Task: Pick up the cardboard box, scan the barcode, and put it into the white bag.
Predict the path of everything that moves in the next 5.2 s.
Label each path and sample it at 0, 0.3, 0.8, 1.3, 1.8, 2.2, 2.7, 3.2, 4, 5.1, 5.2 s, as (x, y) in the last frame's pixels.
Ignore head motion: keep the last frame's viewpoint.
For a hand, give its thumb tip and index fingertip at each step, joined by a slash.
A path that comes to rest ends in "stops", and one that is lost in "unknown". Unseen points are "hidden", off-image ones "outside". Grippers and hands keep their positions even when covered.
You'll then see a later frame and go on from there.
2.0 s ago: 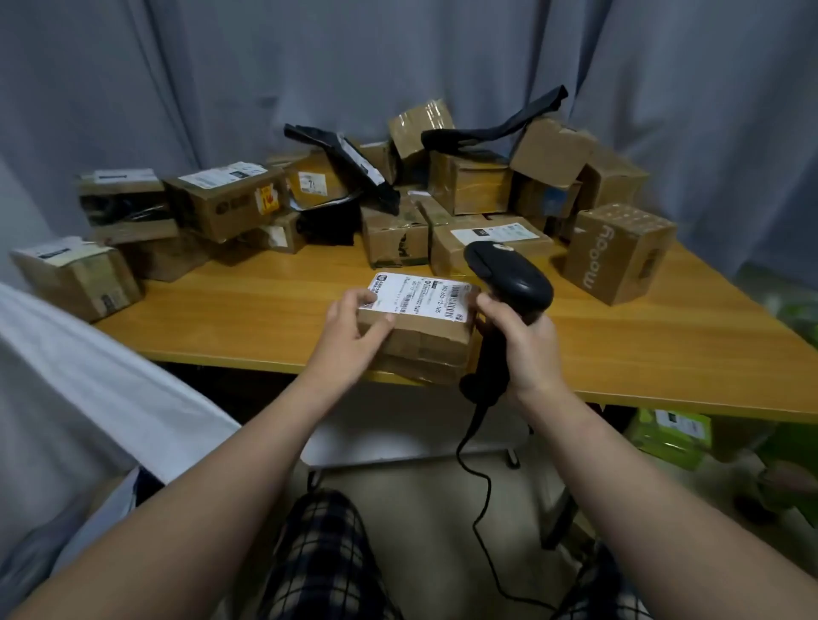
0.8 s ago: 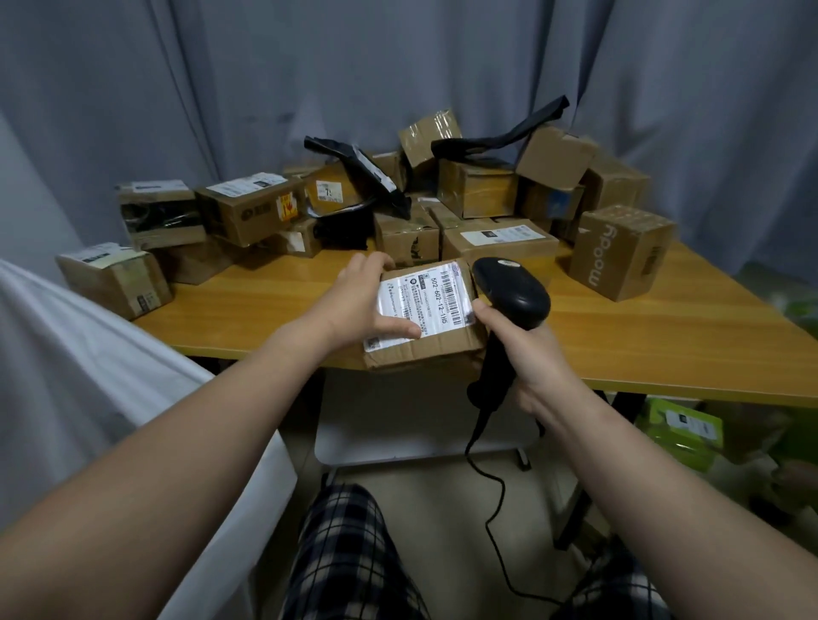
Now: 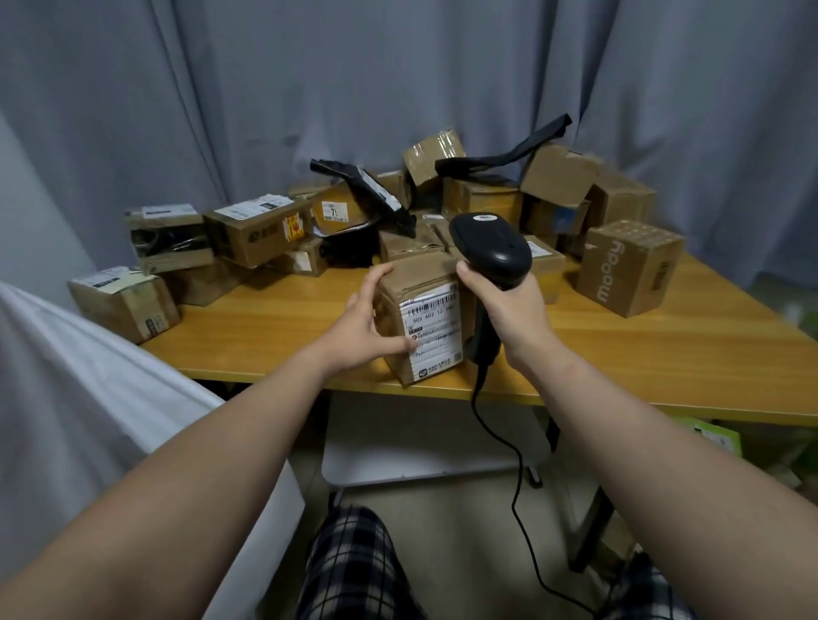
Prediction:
black handheld barcode scanner: (489, 275) (483, 339) (478, 345) (471, 343) (278, 391) (190, 457) (223, 449) (286, 402) (582, 340) (541, 333) (539, 334)
small cardboard box with white label: (424, 317) (412, 304) (406, 299) (397, 307) (141, 391) (80, 467) (105, 502) (92, 516) hidden hidden hidden
cardboard box labeled 102: (538, 265) (538, 265) (538, 265) (538, 265) (538, 265) (538, 265) (538, 265) (538, 265) (533, 248) (471, 305) (465, 312)
left hand: (422, 347)/(397, 259) (408, 318)/(365, 251) (403, 311)/(356, 252) (398, 327)/(351, 265) (187, 420)/(94, 363) (116, 499)/(44, 466) (157, 485)/(147, 456) (213, 408)/(206, 390) (506, 287)/(492, 244) (405, 321)/(387, 285) (405, 328)/(375, 267)
right hand: (455, 268)/(464, 249) (447, 345)/(460, 318) (445, 347)/(455, 332) (437, 348)/(452, 321) (250, 411)/(262, 409) (176, 478)/(196, 471) (224, 470)/(227, 454) (280, 423)/(292, 422) (561, 315)/(560, 325) (505, 328)/(516, 313) (503, 333)/(513, 317)

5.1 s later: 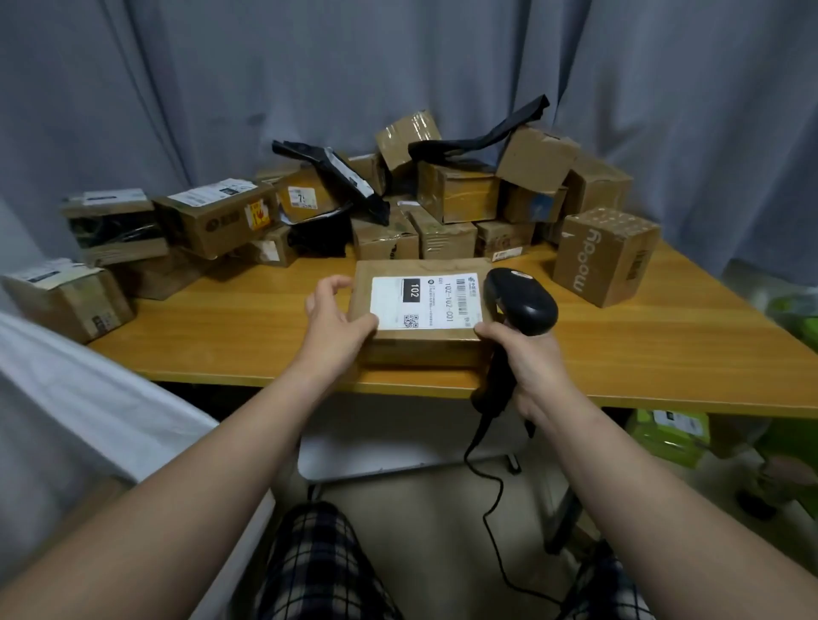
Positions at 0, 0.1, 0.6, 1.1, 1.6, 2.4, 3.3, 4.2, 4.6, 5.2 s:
black handheld barcode scanner: (514, 327) (512, 329) (523, 274) (463, 272) (439, 315) (457, 333) (167, 420) (170, 474) (179, 372) (229, 366)
cardboard box labeled 102: (422, 311) (421, 309) (416, 297) (371, 287) (365, 284) (364, 286) outside outside (27, 517) (131, 509)
left hand: (372, 316)/(353, 278) (373, 324)/(339, 258) (403, 314)/(351, 297) (356, 288)/(304, 239) (356, 302)/(299, 252) (361, 301)/(302, 251) (29, 509)/outside (65, 593)/(14, 538) (69, 491)/(2, 438) (161, 481)/(93, 478)
right hand: (477, 323)/(489, 306) (474, 328)/(486, 310) (479, 278)/(488, 261) (426, 275)/(435, 274) (403, 320)/(413, 313) (425, 335)/(432, 340) (135, 443)/(149, 441) (171, 507)/(173, 498) (145, 394)/(141, 381) (203, 385)/(198, 371)

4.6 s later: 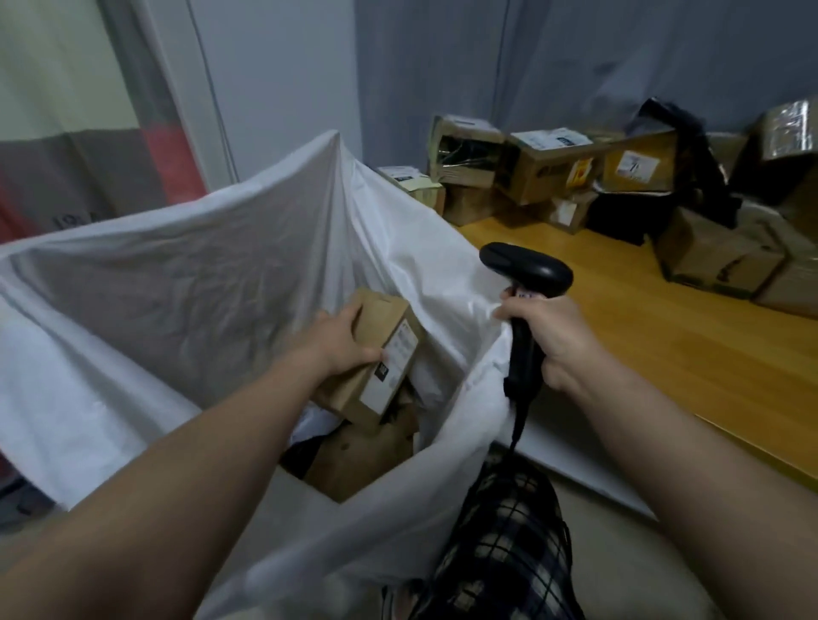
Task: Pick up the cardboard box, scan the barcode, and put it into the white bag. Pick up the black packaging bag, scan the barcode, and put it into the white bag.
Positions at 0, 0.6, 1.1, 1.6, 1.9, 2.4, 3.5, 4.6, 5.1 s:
black handheld barcode scanner: (525, 307) (557, 319) (671, 327) outside outside outside outside (783, 391) (785, 408)
cardboard box labeled 102: (371, 358) (406, 385) (446, 419) stops
black packaging bag labeled 122: (697, 160) (697, 160) (697, 160) (697, 160) (704, 154) (702, 139) (762, 289) (669, 300) (675, 304)
left hand: (388, 352)/(358, 292) (424, 376)/(379, 345) (539, 294)/(530, 257) (794, 279)/(785, 237) (745, 149)/(691, 156) (729, 118)/(733, 115) (810, 239)/(804, 240) (667, 285)/(662, 270) (657, 278)/(639, 254)
right hand: (488, 312)/(496, 300) (522, 324)/(529, 311) (635, 307)/(632, 312) outside outside outside outside (735, 380)/(756, 407) (738, 395)/(746, 433)

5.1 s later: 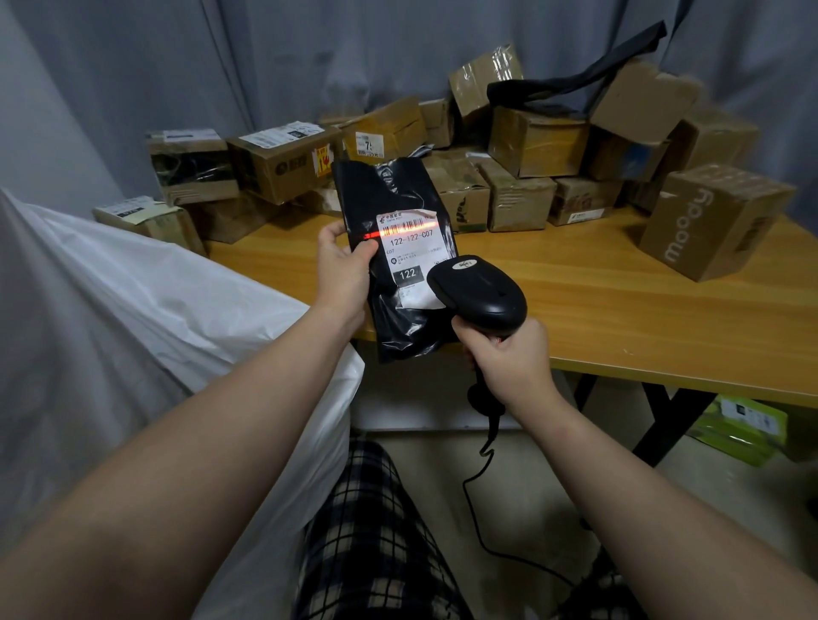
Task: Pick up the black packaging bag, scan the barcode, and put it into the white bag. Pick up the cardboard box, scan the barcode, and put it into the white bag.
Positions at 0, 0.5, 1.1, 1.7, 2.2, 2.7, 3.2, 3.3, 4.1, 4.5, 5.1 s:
black handheld barcode scanner: (482, 314) (482, 313) (340, 293) (232, 410) (382, 312) (562, 265) (557, 265) (559, 265) (573, 279) (557, 193) (574, 232)
black packaging bag labeled 122: (397, 258) (404, 251) (266, 246) (192, 480) (234, 475) stops
long green-taped cardboard box labeled 060: (460, 192) (460, 192) (460, 192) (460, 192) (460, 192) (460, 192) (447, 192) (445, 204) (460, 251) (465, 223) (501, 218)
left hand: (375, 241)/(355, 224) (379, 242)/(353, 213) (221, 241)/(193, 226) (165, 487)/(164, 471) (290, 334)/(285, 311) (459, 233)/(451, 199) (488, 229)/(459, 196) (484, 230)/(447, 207) (416, 221)/(414, 229) (514, 166)/(515, 82) (525, 194)/(473, 141)
right hand: (451, 318)/(467, 345) (453, 315)/(468, 342) (299, 308)/(342, 324) (210, 423)/(229, 424) (356, 312)/(372, 330) (549, 240)/(543, 255) (542, 241)/(537, 251) (544, 240)/(538, 252) (553, 256)/(554, 264) (519, 189)/(531, 167) (539, 215)/(544, 205)

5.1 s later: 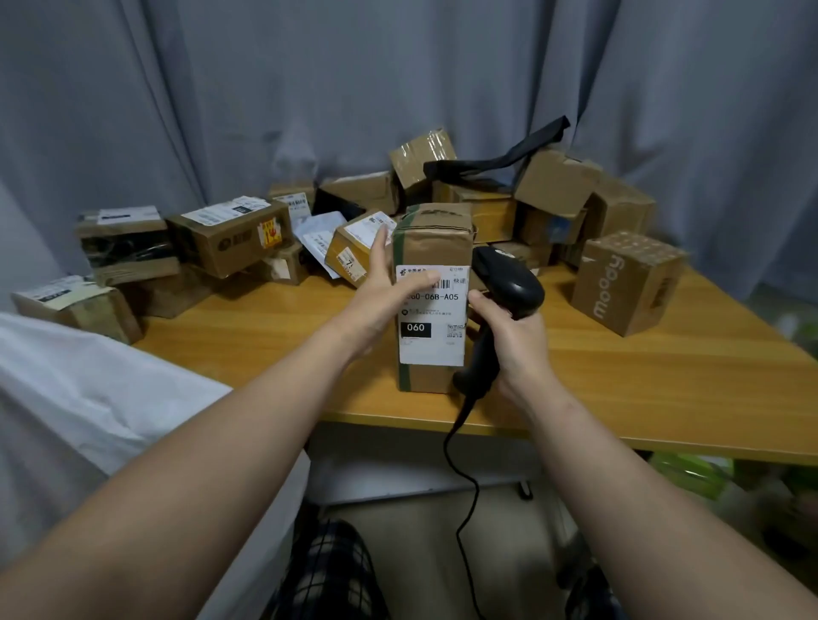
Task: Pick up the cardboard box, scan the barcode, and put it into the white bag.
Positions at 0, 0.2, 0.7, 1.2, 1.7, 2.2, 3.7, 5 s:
black handheld barcode scanner: (498, 309) (509, 316) (478, 301) (486, 318) (499, 328) (480, 325) (236, 424) (462, 305)
long green-taped cardboard box labeled 060: (432, 297) (448, 301) (403, 289) (394, 290) (395, 289) (382, 289) outside hidden
yellow-taped cardboard box with white labels: (360, 248) (360, 248) (360, 248) (360, 248) (360, 248) (360, 248) (360, 248) (378, 243)
left hand: (449, 278)/(403, 225) (447, 323)/(413, 267) (409, 291)/(355, 252) (414, 289)/(341, 235) (409, 288)/(340, 239) (395, 291)/(312, 238) (148, 464)/(126, 421) (385, 262)/(354, 229)
right hand: (466, 294)/(469, 286) (482, 292)/(475, 284) (445, 291)/(454, 298) (456, 317)/(463, 329) (472, 330)/(478, 344) (446, 326)/(453, 332) (207, 437)/(244, 447) (448, 286)/(444, 297)

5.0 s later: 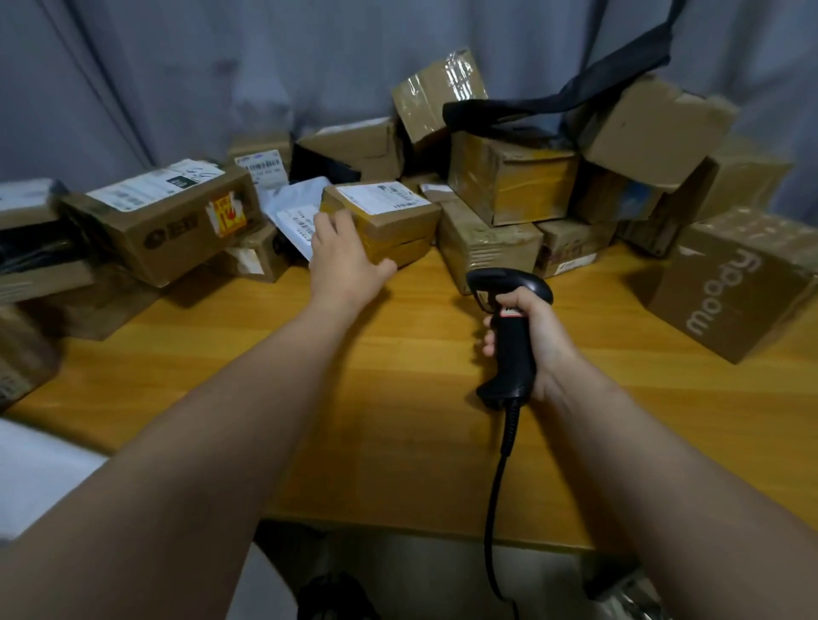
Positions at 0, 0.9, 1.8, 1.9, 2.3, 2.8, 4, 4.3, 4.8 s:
black handheld barcode scanner: (510, 327) (498, 357) (587, 464) (558, 506) (547, 538) (556, 556) outside outside (72, 341)
yellow-taped cardboard box with white labels: (381, 225) (389, 302) (409, 372) (403, 367) (399, 356) (403, 351) outside outside outside
left hand: (392, 255)/(346, 207) (416, 361)/(325, 289) (406, 461)/(301, 342) (408, 461)/(299, 342) (404, 461)/(297, 345) (411, 467)/(299, 350) outside outside outside
right hand: (490, 298)/(483, 314) (466, 286)/(464, 334) (527, 457)/(553, 506) (500, 502)/(527, 551) (491, 547)/(505, 559) (500, 557)/(519, 576) outside outside (0, 326)/(35, 345)

